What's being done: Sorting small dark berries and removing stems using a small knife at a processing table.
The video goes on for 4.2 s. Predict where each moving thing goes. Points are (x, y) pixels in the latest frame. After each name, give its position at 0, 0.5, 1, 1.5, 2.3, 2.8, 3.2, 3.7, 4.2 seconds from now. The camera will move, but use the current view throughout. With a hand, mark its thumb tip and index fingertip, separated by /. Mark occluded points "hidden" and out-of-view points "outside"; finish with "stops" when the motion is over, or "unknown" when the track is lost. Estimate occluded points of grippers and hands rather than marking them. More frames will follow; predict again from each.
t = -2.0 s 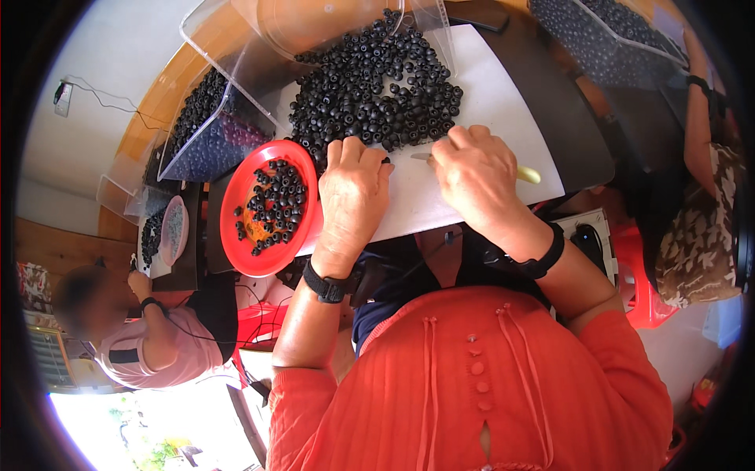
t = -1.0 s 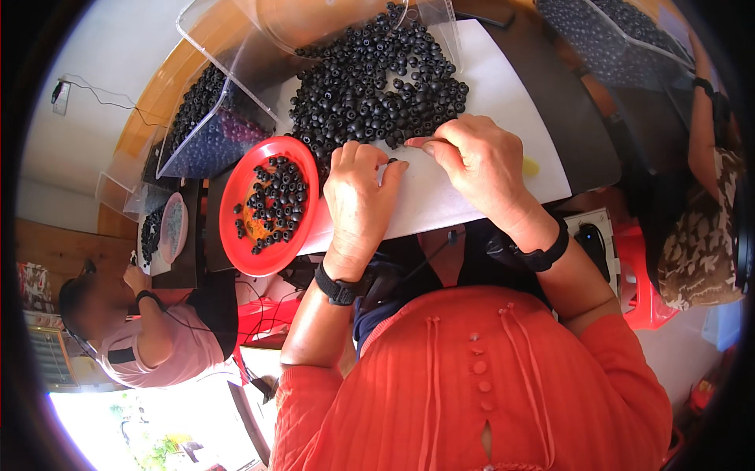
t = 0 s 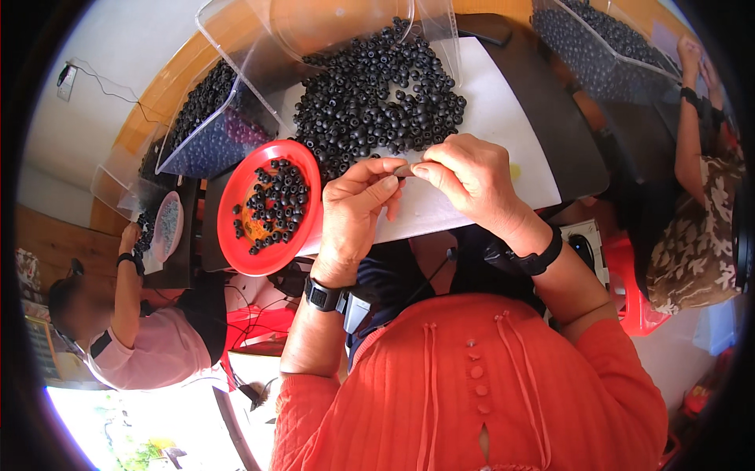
small knife with yellow-green handle: (406, 171) (402, 159) (393, 169) (392, 177) (392, 174) (389, 176) (389, 180) (404, 163) (407, 154)
small dark berry: (395, 175) (385, 176) (387, 178) (384, 184) (385, 181) (383, 182) (383, 186) (296, 182) hidden
left hand: (392, 178)/(399, 161) (377, 179)/(387, 163) (375, 180)/(386, 162) (375, 184)/(384, 165) (377, 182)/(386, 163) (375, 182)/(386, 168) (373, 182)/(384, 169) (297, 191)/(298, 173) (367, 164)/(371, 153)
right hand: (417, 166)/(433, 166) (411, 158)/(432, 163) (401, 166)/(430, 174) (398, 177)/(433, 180) (400, 173)/(431, 176) (398, 177)/(431, 181) (399, 180)/(431, 182) (410, 165)/(435, 166) (415, 154)/(437, 159)

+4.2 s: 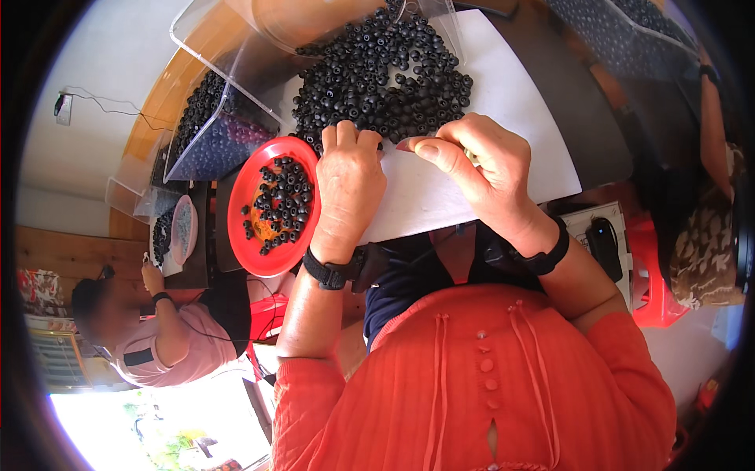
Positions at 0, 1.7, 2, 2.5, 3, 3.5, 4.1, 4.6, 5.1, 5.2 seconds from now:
small knife with yellow-green handle: (408, 145) (400, 163) (398, 167) (410, 139) (421, 126) (415, 136) (411, 139) (408, 145) stops
small dark berry: (380, 146) (389, 170) (388, 169) (299, 178) hidden hidden hidden hidden hidden hidden
small dark berry: hidden hidden hidden (395, 137) (404, 134) (402, 150) (399, 170) (384, 177) (390, 179) (391, 180)
left hand: (373, 154)/(376, 142) (381, 170)/(392, 151) (379, 170)/(390, 154) (295, 189)/(293, 171) (403, 142)/(401, 129) (388, 159)/(397, 148) (389, 175)/(400, 161) (383, 185)/(377, 177) (388, 178)/(387, 171) (390, 184)/(391, 173)
right hand: (417, 145)/(443, 148) (407, 162)/(448, 165) (406, 166)/(447, 168) (421, 136)/(445, 145) (432, 126)/(450, 134) (431, 133)/(448, 141) (426, 136)/(448, 144) (421, 142)/(445, 147) stops

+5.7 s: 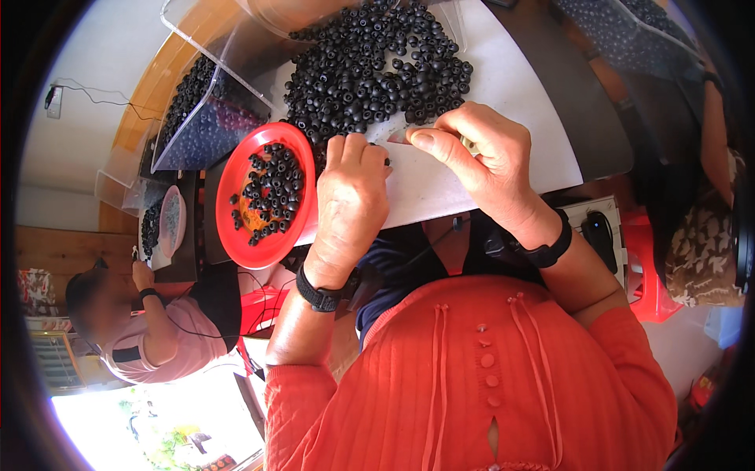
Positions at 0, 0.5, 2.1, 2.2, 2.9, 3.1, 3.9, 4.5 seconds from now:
small dark berry: (387, 161) (381, 155) (379, 161) (379, 161) (374, 161) (364, 166) hidden hidden
left hand: (380, 168)/(382, 156) (372, 158)/(382, 140) (372, 163)/(383, 138) (373, 163)/(384, 139) (372, 163)/(381, 140) (359, 169)/(368, 145) (373, 161)/(373, 146) (380, 167)/(377, 153)
right hand: (417, 134)/(444, 140) (408, 144)/(443, 150) (406, 149)/(445, 154) (406, 149)/(446, 154) (412, 137)/(446, 148) stops

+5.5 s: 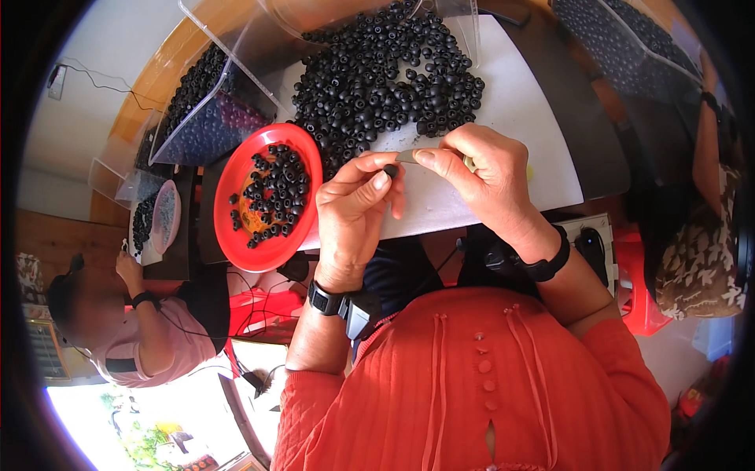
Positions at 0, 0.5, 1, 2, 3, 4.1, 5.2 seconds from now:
small knife with yellow-green handle: (408, 157) (407, 162) (406, 166) (407, 165) (407, 161) (409, 160) (400, 173)
left hand: (382, 172)/(391, 150) (379, 175)/(390, 152) (380, 174)/(391, 155) (386, 176)/(398, 152) (387, 175)/(397, 153) (334, 179)/(336, 161) (352, 204)/(354, 182)
right hand: (421, 153)/(452, 163) (418, 157)/(448, 165) (418, 161)/(451, 167) (417, 160)/(449, 167) (419, 156)/(451, 165) (424, 153)/(453, 164) (410, 171)/(455, 175)

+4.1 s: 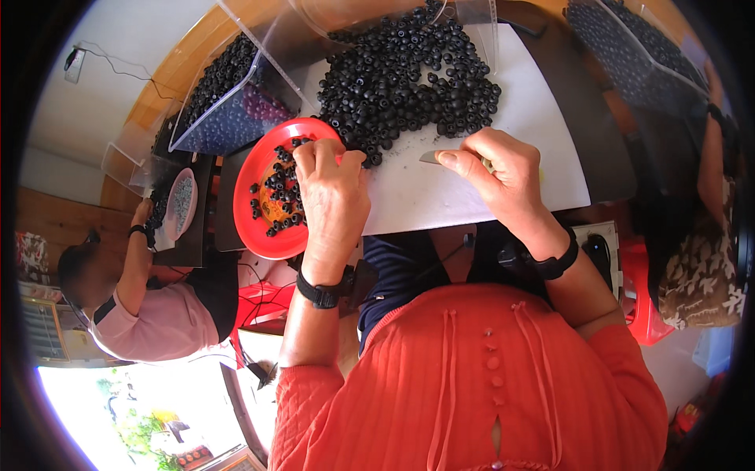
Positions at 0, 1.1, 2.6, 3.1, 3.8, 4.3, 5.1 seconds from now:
small knife with yellow-green handle: (431, 158) (422, 168) (471, 159) (459, 154) (429, 157) (433, 159) (433, 169)
small dark berry: hidden (392, 186) hidden hidden (407, 173) stops
left hand: (356, 173)/(360, 156) (373, 198)/(377, 176) (420, 209)/(421, 183) (417, 198)/(416, 185) (408, 177)/(400, 173) (407, 179)/(400, 174) (404, 177)/(400, 167)
right hand: (445, 152)/(471, 163) (432, 167)/(473, 174) (473, 154)/(486, 163) (463, 152)/(479, 161) (439, 152)/(464, 158) (442, 155)/(466, 159) (444, 165)/(467, 169)

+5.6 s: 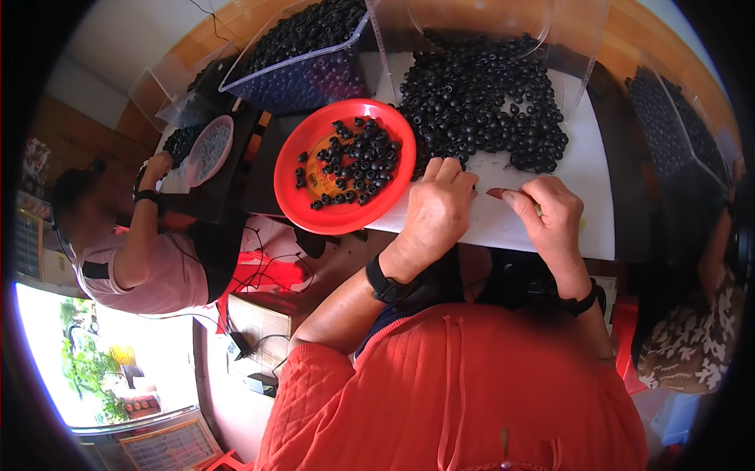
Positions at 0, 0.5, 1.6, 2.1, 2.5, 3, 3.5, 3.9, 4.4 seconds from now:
small knife with yellow-green handle: (495, 193) (493, 191) (492, 174) (485, 176) (483, 180) (490, 177) (495, 179) stops
small dark berry: (474, 187) (462, 185) (477, 183) (476, 182) (473, 185) (474, 183) (412, 161) hidden hidden
small dark berry: hidden hidden hidden hidden hidden hidden (458, 166) (458, 166) (475, 186)
left hand: (469, 192)/(474, 182) (462, 189)/(465, 183) (471, 184)/(480, 172) (469, 182)/(483, 165) (468, 184)/(481, 170) (467, 184)/(481, 169) (410, 172)/(415, 148) (441, 169)/(451, 161) (462, 190)/(466, 187)
right hand: (507, 192)/(525, 201) (505, 189)/(524, 200) (500, 178)/(516, 192) (497, 177)/(512, 185) (496, 182)/(512, 190) (501, 178)/(521, 194) (507, 180)/(525, 195) stops

